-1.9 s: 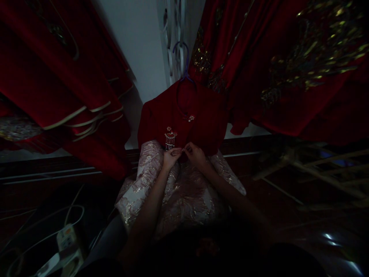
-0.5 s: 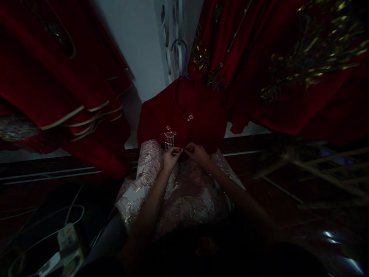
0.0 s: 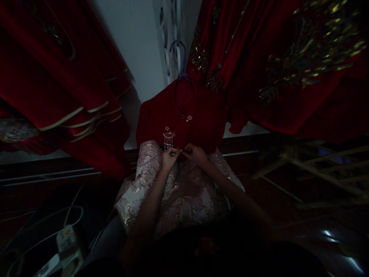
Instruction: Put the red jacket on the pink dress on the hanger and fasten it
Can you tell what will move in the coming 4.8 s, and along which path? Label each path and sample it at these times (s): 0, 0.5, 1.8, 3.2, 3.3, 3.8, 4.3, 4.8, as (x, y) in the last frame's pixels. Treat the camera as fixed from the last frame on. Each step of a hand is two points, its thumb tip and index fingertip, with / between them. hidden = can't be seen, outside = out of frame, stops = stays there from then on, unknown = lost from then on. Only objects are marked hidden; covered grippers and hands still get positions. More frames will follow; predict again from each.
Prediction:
red jacket: (181, 120) (181, 120) (185, 121) (186, 123) (185, 125) (181, 101) (177, 102) (152, 139)
pink brocade dress: (180, 191) (180, 191) (180, 191) (180, 191) (180, 191) (180, 191) (180, 191) (181, 178)
left hand: (181, 151)/(179, 152) (182, 153)/(180, 152) (189, 122)/(189, 117) (190, 120)/(188, 119) (189, 122)/(187, 120) unknown
right hand: (184, 153)/(185, 150) (185, 152)/(186, 151) (197, 159)/(196, 156) (191, 107)/(189, 100) (187, 101)/(187, 95) (206, 100)/(208, 101) (203, 103)/(205, 102) (221, 104)/(220, 105)

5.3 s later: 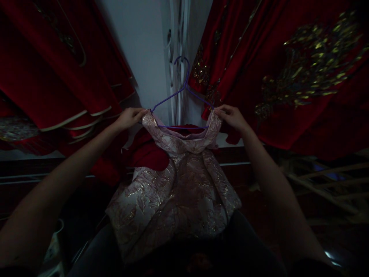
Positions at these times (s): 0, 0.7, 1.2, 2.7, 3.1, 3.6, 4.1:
pink brocade dress: (179, 185) (179, 194) (182, 196) (181, 195) (181, 194) (184, 192) (179, 187)
left hand: (148, 111)/(147, 117) (158, 137)/(155, 137) (193, 145)/(190, 141) (185, 153)/(183, 153) (186, 153)/(185, 153) (198, 143)/(199, 145) (143, 116)/(145, 118)
right hand: (216, 111)/(215, 111) (220, 138)/(219, 140) (229, 132)/(226, 132) (233, 128)/(231, 129) (232, 126)/(228, 127) (215, 105)/(214, 109) (218, 103)/(217, 108)

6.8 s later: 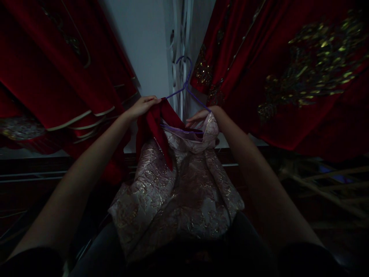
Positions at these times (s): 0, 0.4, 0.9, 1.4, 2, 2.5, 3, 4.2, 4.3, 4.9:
red jacket: (159, 123) (159, 126) (171, 120) (181, 116) (181, 121) (182, 120) (182, 120) (183, 126) stops
left hand: (161, 100)/(158, 106) (162, 101)/(159, 109) (164, 106)/(162, 109) (168, 109)/(166, 110) (170, 112)/(168, 113) (169, 115)/(167, 115) (176, 126)/(174, 124) (185, 136)/(186, 133) (187, 137)/(187, 135) (188, 137)/(186, 137)
right hand: (186, 116)/(188, 117) (184, 129)/(188, 129) (192, 109)/(198, 108) (235, 102)/(234, 100) (213, 118)/(212, 115) (194, 128)/(192, 124) (189, 131)/(186, 125) (190, 132)/(189, 127) (191, 132)/(189, 128) (189, 134)/(190, 130)

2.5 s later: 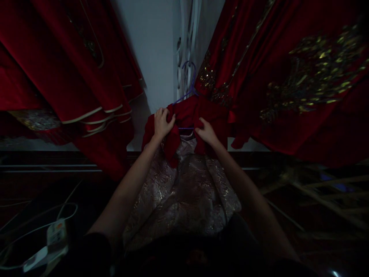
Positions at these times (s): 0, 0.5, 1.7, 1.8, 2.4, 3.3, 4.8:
left hand: (173, 115)/(170, 115) (178, 126)/(177, 124) (187, 136)/(188, 133) (188, 136)/(189, 135) (189, 136)/(188, 136) (187, 133)/(188, 135) (183, 136)/(189, 135)
right hand: (196, 129)/(194, 125) (191, 132)/(188, 126) (192, 131)/(191, 127) (192, 131)/(191, 128) (191, 134)/(192, 130) (185, 156)/(194, 137) (205, 148)/(205, 144)

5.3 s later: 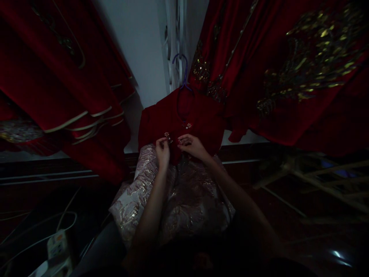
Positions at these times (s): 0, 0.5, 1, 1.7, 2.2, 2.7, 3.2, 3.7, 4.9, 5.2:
left hand: (165, 140)/(165, 139) (170, 143)/(169, 136) (169, 141)/(168, 137) (167, 142)/(167, 139) (170, 152)/(171, 149) (169, 155)/(164, 146) (169, 153)/(159, 143) (168, 154)/(167, 151) (175, 156)/(175, 153) (174, 156)/(175, 153)
right hand: (178, 147)/(179, 139) (175, 141)/(179, 139) (174, 138)/(173, 136) (171, 138)/(171, 137) (184, 147)/(181, 145) (192, 154)/(188, 153) (188, 159)/(186, 150) (187, 159)/(186, 152) (178, 154)/(180, 153) (178, 153)/(180, 152)

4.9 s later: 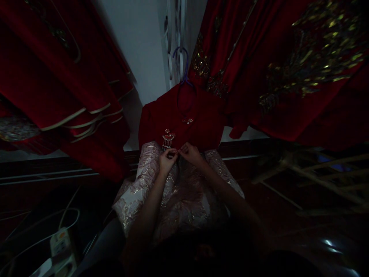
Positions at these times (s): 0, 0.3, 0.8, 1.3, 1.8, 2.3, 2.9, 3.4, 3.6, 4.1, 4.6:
left hand: (177, 154)/(176, 150) (176, 153)/(176, 150) (176, 154)/(176, 151) (177, 154)/(178, 151) (178, 154)/(177, 151) (179, 154)/(176, 152) (177, 154)/(175, 154) (182, 155)/(178, 150) (187, 153)/(184, 150) (169, 134)/(171, 133) (174, 133)/(175, 136)
right hand: (180, 152)/(181, 150) (179, 150)/(181, 149) (179, 149)/(180, 149) (180, 149)/(181, 148) (196, 147)/(194, 146) (192, 148)/(190, 148) (190, 151)/(188, 152) (188, 154)/(185, 150) (185, 156)/(185, 149) (192, 152)/(191, 147) (193, 153)/(192, 150)

